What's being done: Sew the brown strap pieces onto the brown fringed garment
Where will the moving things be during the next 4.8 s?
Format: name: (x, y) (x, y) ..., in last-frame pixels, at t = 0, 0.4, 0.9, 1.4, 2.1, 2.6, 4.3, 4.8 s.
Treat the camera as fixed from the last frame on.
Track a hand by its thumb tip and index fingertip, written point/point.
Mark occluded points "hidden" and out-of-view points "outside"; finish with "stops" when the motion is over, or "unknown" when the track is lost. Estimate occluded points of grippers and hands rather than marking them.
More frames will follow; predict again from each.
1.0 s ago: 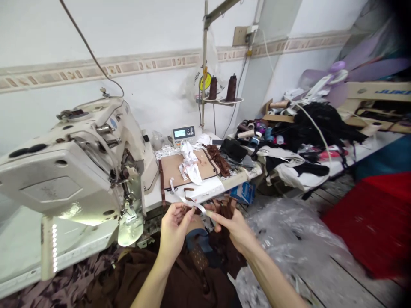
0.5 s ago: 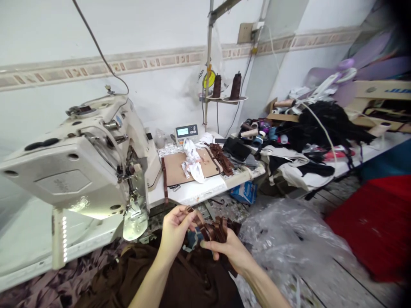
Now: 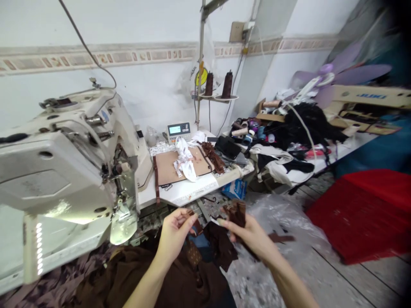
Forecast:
bundle of brown straps: (230, 217) (212, 182) (214, 159) stops
brown fringed garment: (170, 281) (170, 281) (170, 281) (170, 281) outside outside hidden (98, 302)
left hand: (198, 217)/(193, 220) (190, 211)/(190, 206) (183, 213)/(182, 206) unknown
right hand: (220, 220)/(229, 226) (198, 184)/(202, 183) (199, 135)/(201, 135) (186, 166)/(187, 164) (159, 274)/(164, 268) (181, 269)/(189, 267) (159, 211)/(167, 218) (157, 198)/(154, 194)

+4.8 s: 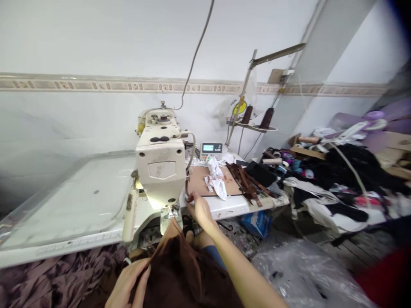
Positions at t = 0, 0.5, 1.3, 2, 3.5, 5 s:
single brown strap: (188, 193) (206, 254) (189, 285) (193, 264) (183, 244) (175, 236)
brown fringed garment: (177, 274) (166, 289) outside (167, 306) (173, 300) (158, 296)
right hand: (189, 206)/(187, 201) (206, 262)/(212, 251) (195, 290)/(189, 264) (191, 269)/(197, 271) (183, 235)/(183, 247) (168, 250)/(182, 253)

